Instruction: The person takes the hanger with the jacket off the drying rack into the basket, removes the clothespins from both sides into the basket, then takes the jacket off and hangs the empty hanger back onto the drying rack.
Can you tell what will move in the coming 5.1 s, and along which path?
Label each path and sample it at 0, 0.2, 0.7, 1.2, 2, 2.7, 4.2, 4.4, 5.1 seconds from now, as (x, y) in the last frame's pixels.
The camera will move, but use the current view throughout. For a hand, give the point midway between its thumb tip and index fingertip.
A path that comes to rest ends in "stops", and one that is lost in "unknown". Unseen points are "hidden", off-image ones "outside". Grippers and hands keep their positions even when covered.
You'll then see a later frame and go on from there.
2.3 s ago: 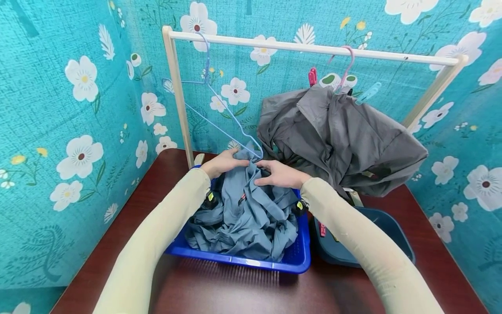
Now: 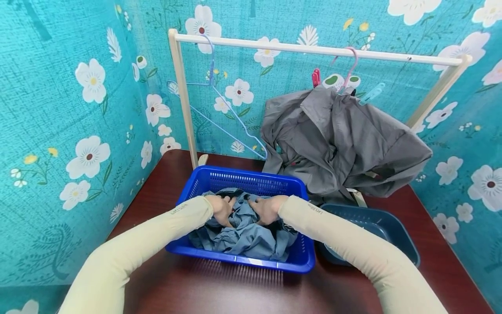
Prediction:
dark gray jacket: (340, 142) (340, 142) (340, 142) (340, 142) (340, 142) (338, 142) (316, 140) stops
pink hanger: (347, 79) (347, 79) (347, 79) (347, 79) (347, 79) (347, 79) (331, 78) (327, 79) (328, 71)
left hand: (240, 214) (239, 207) (230, 159) (201, 136) (196, 126) (196, 128) stops
right hand: (254, 214) (255, 211) (272, 185) (317, 156) (414, 119) (403, 134) (376, 140) (374, 139) (380, 133)

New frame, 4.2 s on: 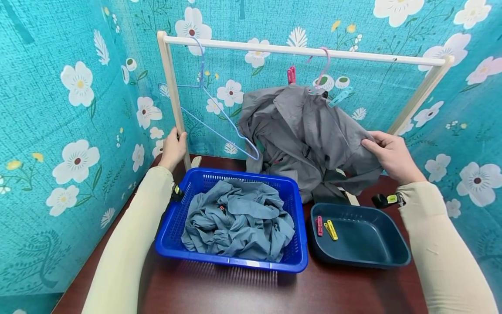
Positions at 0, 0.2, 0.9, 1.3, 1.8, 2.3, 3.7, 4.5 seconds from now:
dark gray jacket: (307, 140) (306, 140) (306, 136) (307, 130) (305, 130) (303, 141) (311, 172) (303, 175)
pink hanger: (320, 78) (316, 79) (317, 72) (322, 64) (319, 63) (311, 79) (302, 139) (291, 148)
right hand: (365, 139) (364, 138) (368, 132) (373, 128) (372, 128) (368, 139) (369, 173) (367, 174)

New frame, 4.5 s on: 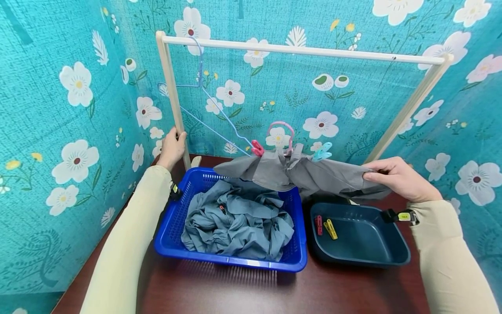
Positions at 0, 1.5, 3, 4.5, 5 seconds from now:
dark gray jacket: (302, 174) (296, 167) (291, 168) (292, 160) (292, 158)
pink hanger: (290, 147) (279, 135) (286, 137) (281, 129) (279, 126)
light blue clothespin: (322, 153) (322, 153) (309, 147) (335, 183) (335, 205)
left hand: (188, 133) (244, 154) (248, 154) (245, 148) (244, 148)
right hand: (366, 174) (345, 165) (320, 139) (343, 173) (340, 196)

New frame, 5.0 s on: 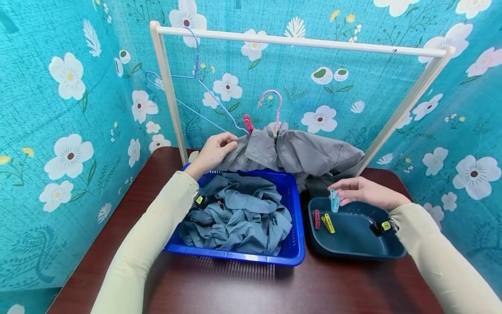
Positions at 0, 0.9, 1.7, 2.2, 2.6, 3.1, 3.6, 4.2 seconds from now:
dark gray jacket: (290, 154) (293, 153) (294, 153) (295, 155) (295, 157) (295, 160) (294, 166) (294, 169)
pink hanger: (278, 120) (279, 120) (282, 121) (284, 123) (288, 124) (290, 127) (299, 117) (301, 118)
light blue clothespin: (334, 201) (340, 221) (337, 225) stops
red clothespin: (248, 124) (248, 124) (248, 124) (248, 124) (248, 124) (248, 124) (248, 124) (265, 139)
left hand: (242, 143) (243, 142) (245, 143) (246, 145) (250, 148) (252, 150) (256, 153) (257, 154)
right hand: (338, 191) (342, 214) (340, 219) (346, 196) (329, 172) (302, 139) (276, 131) (268, 130)

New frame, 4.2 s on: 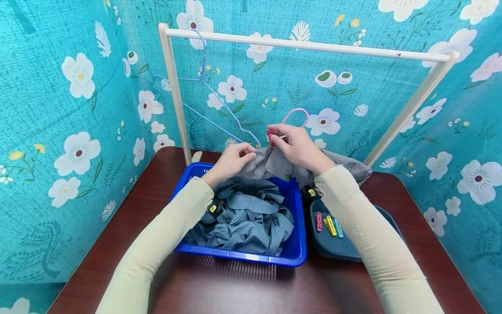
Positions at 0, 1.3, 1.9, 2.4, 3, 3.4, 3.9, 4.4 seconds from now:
dark gray jacket: (297, 170) (298, 167) (292, 157) (298, 157) stops
pink hanger: (304, 120) (302, 117) (292, 128) stops
red clothespin: (271, 139) (272, 135) (299, 163) (318, 192) (331, 212) (329, 222) stops
left hand: (260, 155) (259, 153) (255, 149) stops
right hand: (272, 132) (278, 129) (304, 154) (320, 184) (334, 204) (332, 213) stops

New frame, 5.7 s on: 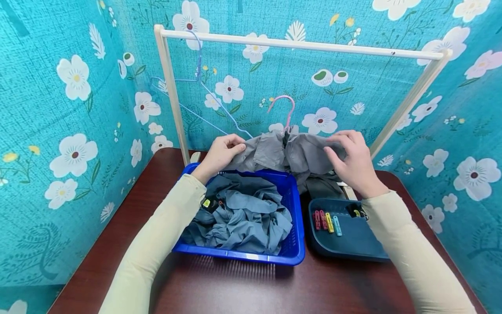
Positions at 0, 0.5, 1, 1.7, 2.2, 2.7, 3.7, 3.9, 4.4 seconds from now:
pink hanger: (288, 124) (288, 124) (283, 123) (275, 124) (269, 128) stops
right hand: (330, 146) (314, 137) (325, 139) (335, 143) (337, 145) (340, 139) (313, 135) (316, 140) (328, 148)

